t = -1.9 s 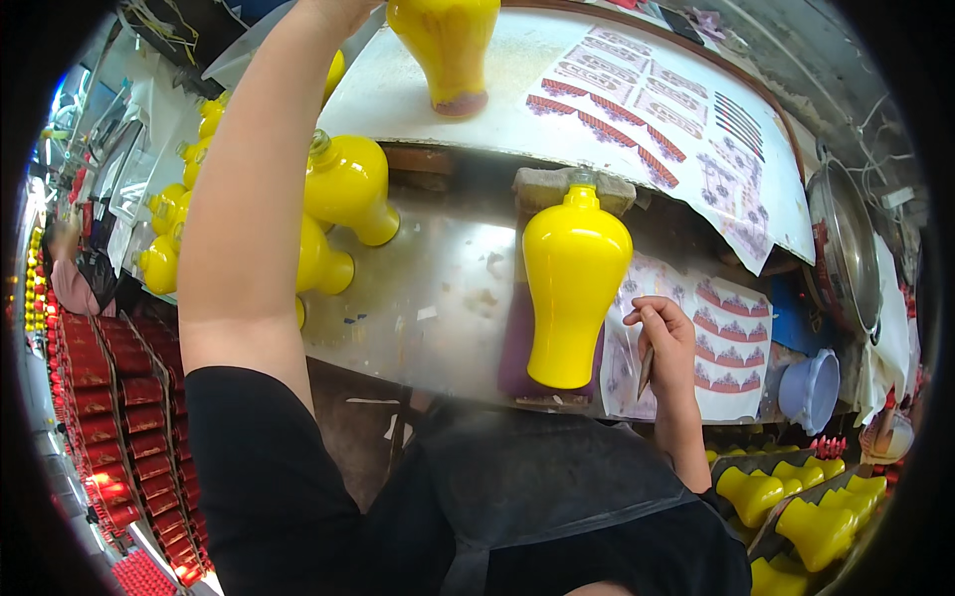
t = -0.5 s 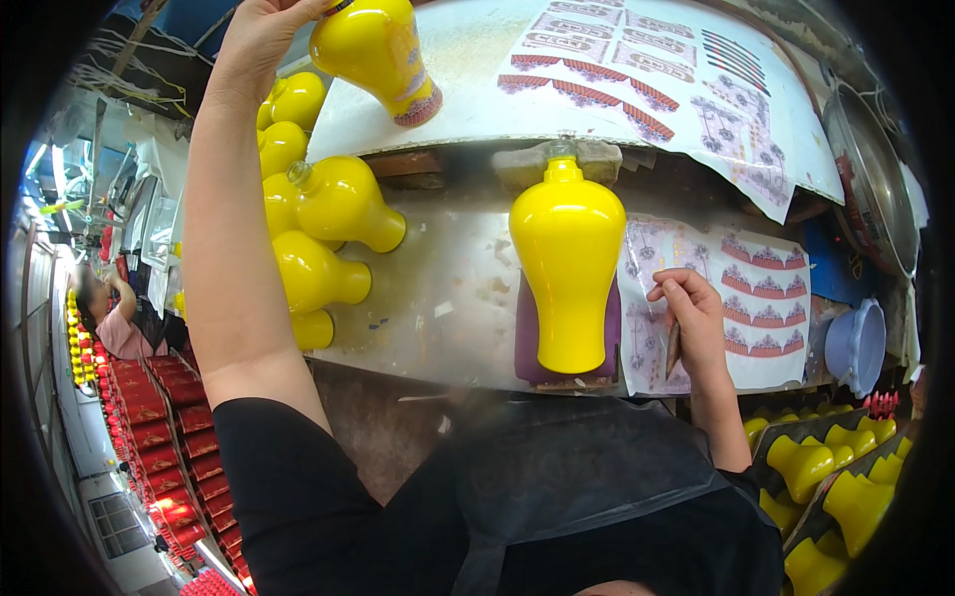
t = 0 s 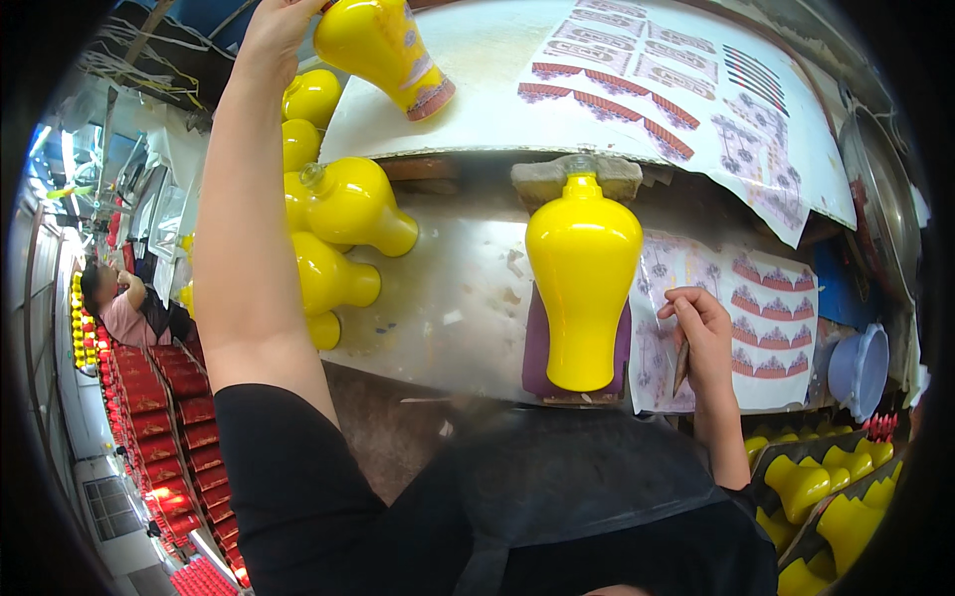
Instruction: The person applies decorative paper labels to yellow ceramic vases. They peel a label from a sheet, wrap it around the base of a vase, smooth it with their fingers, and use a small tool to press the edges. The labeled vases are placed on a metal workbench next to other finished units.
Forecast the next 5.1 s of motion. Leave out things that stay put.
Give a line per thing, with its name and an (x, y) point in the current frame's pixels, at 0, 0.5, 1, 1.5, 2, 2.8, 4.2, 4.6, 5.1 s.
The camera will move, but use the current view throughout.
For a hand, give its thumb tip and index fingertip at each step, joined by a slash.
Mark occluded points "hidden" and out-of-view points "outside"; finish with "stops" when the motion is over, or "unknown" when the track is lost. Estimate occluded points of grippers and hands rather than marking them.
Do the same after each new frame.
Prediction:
yellow vase with floral decals: (382, 49) (375, 52) (373, 56) (368, 63) (366, 64) (383, 55) (393, 48) (392, 49) (403, 48)
left hand: outside outside outside outside (293, 9)/outside (319, 3)/outside outside outside outside

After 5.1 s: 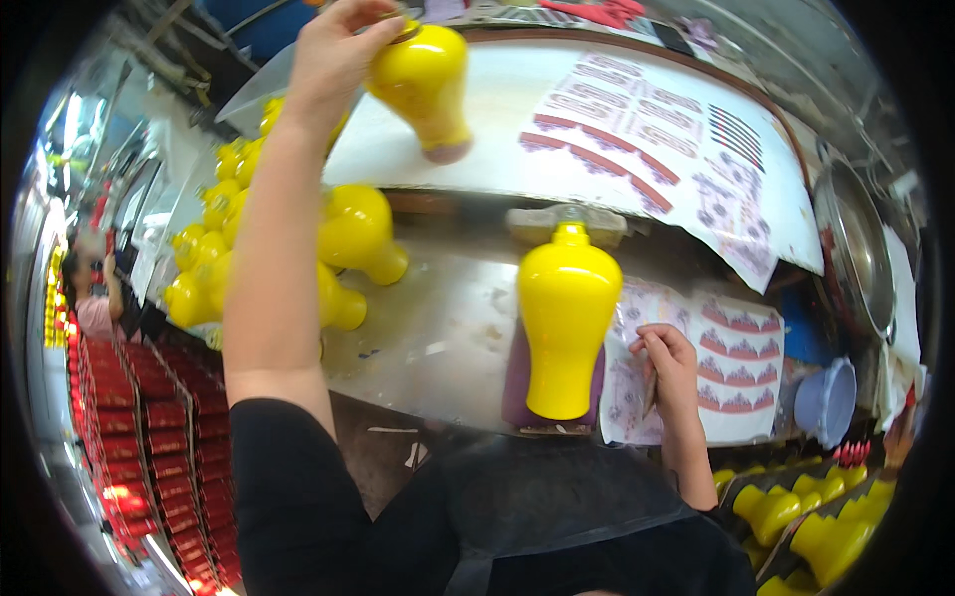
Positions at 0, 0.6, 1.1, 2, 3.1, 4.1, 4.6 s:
yellow vase with floral decals: (425, 86) (425, 87) (441, 170) stops
red patterned decal strip: (601, 162) (601, 162) (601, 162) (601, 162) (606, 165) (553, 174) (534, 315)
brown pointed scraper tool: (650, 394) (648, 405) (653, 410) (678, 289) (692, 257) (704, 356) (658, 419)
left hand: (394, 21)/(393, 12) (380, 17)/(382, 8) (370, 17)/outside (553, 321)/(535, 256) (598, 208)/(594, 169) (555, 157)/(596, 137) (484, 313)/(500, 275)
right hand: (647, 333)/(636, 331) (649, 345)/(637, 343) (656, 348)/(643, 346) (671, 227)/(665, 201) (637, 168)/(641, 173) (632, 283)/(583, 221) (637, 354)/(629, 332)

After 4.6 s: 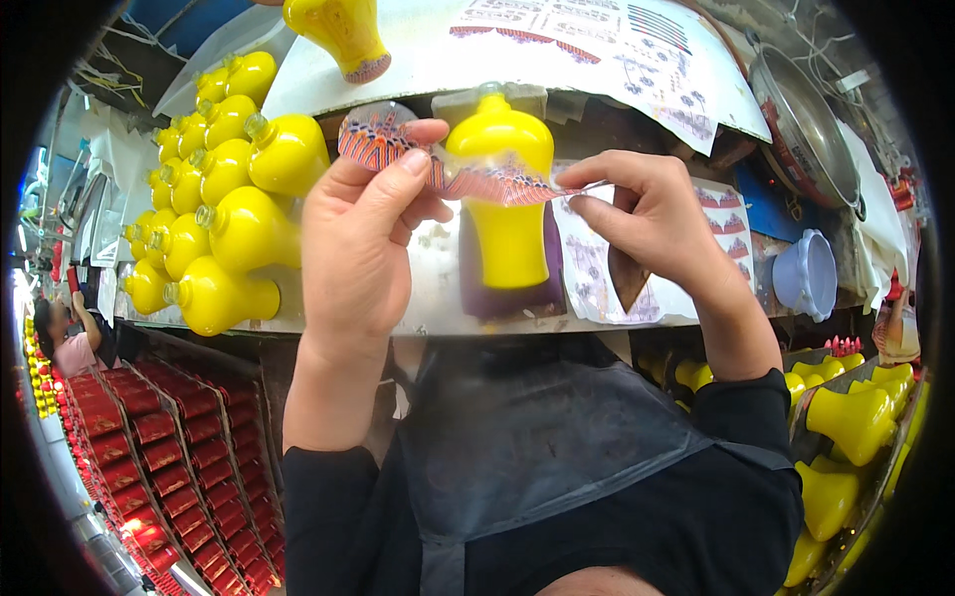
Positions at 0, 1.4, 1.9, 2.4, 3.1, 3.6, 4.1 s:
red patterned decal strip: (470, 182) (513, 266) (514, 268) (513, 274) (514, 273) (519, 277) (521, 281)
brown pointed scraper tool: (627, 271) (609, 305) (609, 309) (617, 298) (626, 282) (578, 252) (585, 190)
left hand: (408, 158)/(418, 122) (454, 266)/(430, 240) (453, 271)/(427, 242) (451, 272)/(429, 243) (440, 237)/(425, 194) (486, 189)/(449, 146) (508, 209)/(444, 151)
right hand: (586, 205)/(572, 186) (615, 267)/(609, 257) (619, 270)/(614, 259) (618, 271)/(613, 258) (620, 219)/(621, 193) (542, 180)/(553, 126) (561, 124)/(530, 101)

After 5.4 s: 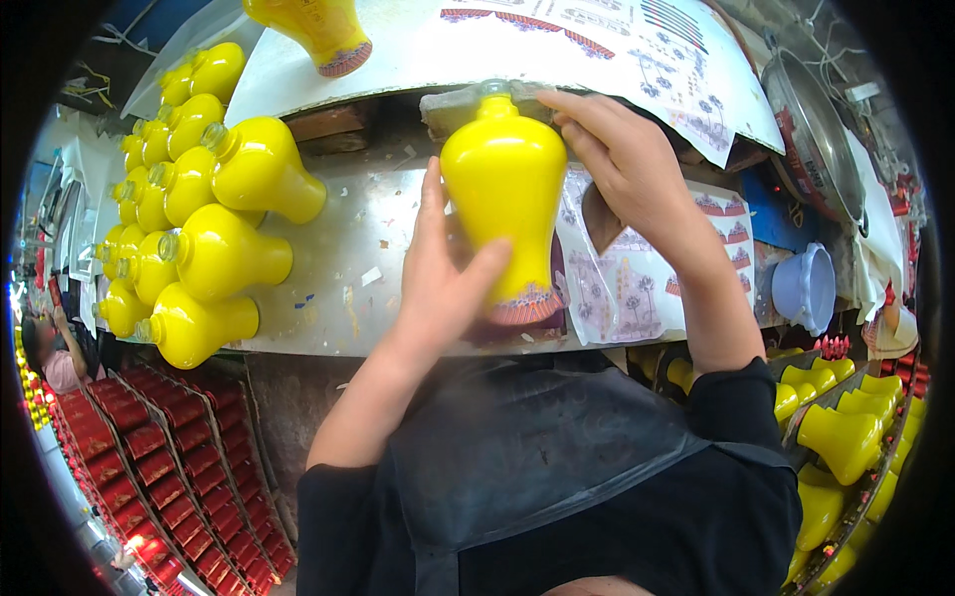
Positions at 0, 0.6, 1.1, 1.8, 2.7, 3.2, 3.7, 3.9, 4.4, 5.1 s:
red patterned decal strip: (525, 307) (524, 292) (527, 289) (516, 295) (826, 260) (818, 263) (809, 266) (704, 262) (588, 294) (512, 295)
brown pointed scraper tool: (600, 219) (583, 334) (585, 335) (612, 369) (830, 301) (827, 301) (824, 302) (781, 319) (707, 349) (613, 353)
left hand: (510, 248)/(431, 167) (519, 291)/(453, 200) (506, 283)/(453, 198) (485, 277)/(446, 205) (483, 287)/(442, 215) (499, 289)/(457, 215) (497, 291)/(452, 216) (505, 292)/(498, 224) (561, 311)/(562, 289) (486, 285)/(477, 276)
right hand: (570, 135)/(541, 93) (533, 281)/(562, 171) (539, 264)/(551, 197) (546, 307)/(549, 304) (849, 273)/(854, 279) (809, 272)/(813, 275) (820, 249)/(821, 251) (748, 249)/(751, 254) (630, 281)/(634, 276) (556, 284)/(559, 284)

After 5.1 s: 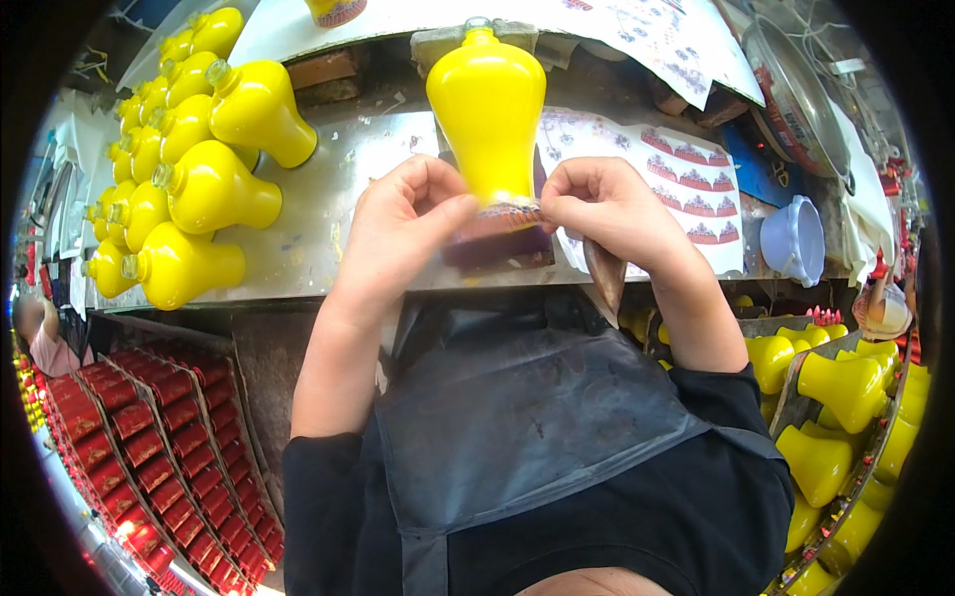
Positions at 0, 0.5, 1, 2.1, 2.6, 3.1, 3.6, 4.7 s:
brown pointed scraper tool: (604, 274) (581, 257) (557, 254) (565, 265) (568, 262) (582, 258) (563, 283) (567, 285)
left hand: (473, 203)/(465, 195) (487, 207)/(455, 167) (499, 216)/(450, 152) (478, 201)/(445, 142) (477, 202)/(444, 144) (466, 200)/(443, 141) (488, 202)/(450, 140) (478, 201)/(446, 143)
right hand: (542, 202)/(546, 207) (548, 182)/(549, 167) (515, 181)/(553, 111) (527, 184)/(542, 125) (525, 183)/(533, 128) (544, 177)/(538, 128) (519, 200)/(525, 151) (520, 201)/(526, 152)

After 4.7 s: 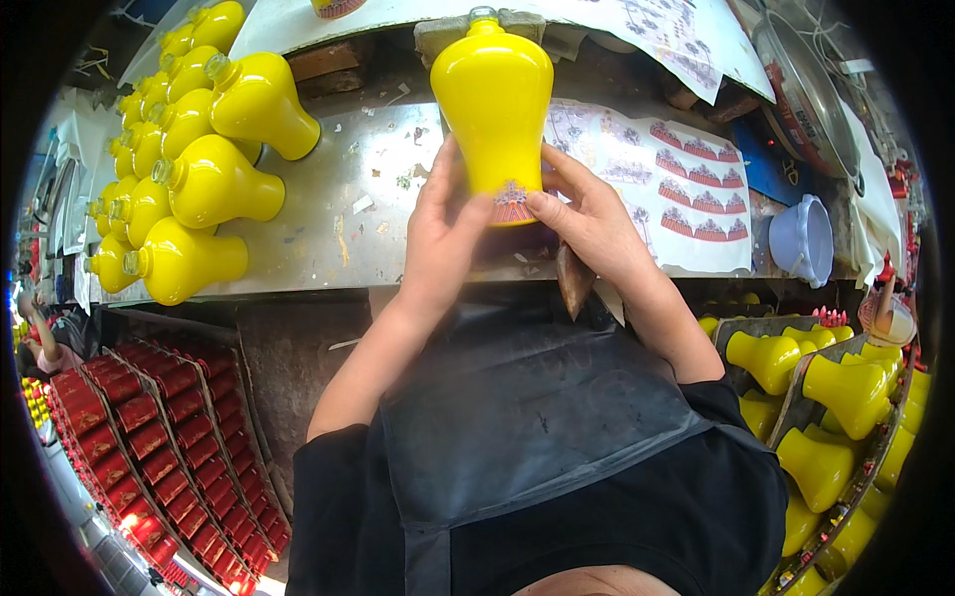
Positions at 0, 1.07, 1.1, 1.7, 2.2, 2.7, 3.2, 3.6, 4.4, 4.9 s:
brown pointed scraper tool: (573, 280) (572, 277) (572, 277) (571, 274) (540, 180) (537, 180) (573, 297) (556, 318) (537, 267) (537, 272)
left hand: (483, 194)/(451, 135) (506, 208)/(457, 145) (507, 208)/(458, 145) (508, 209)/(452, 137) (508, 209)/(450, 137) (507, 212)/(453, 147) (501, 261)/(470, 195) (504, 257)/(465, 194) (498, 245)/(464, 194) (499, 242)/(479, 204)
right hand: (526, 195)/(532, 145) (522, 197)/(533, 143) (522, 198)/(533, 143) (534, 184)/(535, 141) (552, 178)/(544, 137) (552, 189)/(545, 157) (572, 218)/(552, 177) (559, 251)/(557, 179) (512, 211)/(545, 119) (516, 203)/(555, 121)

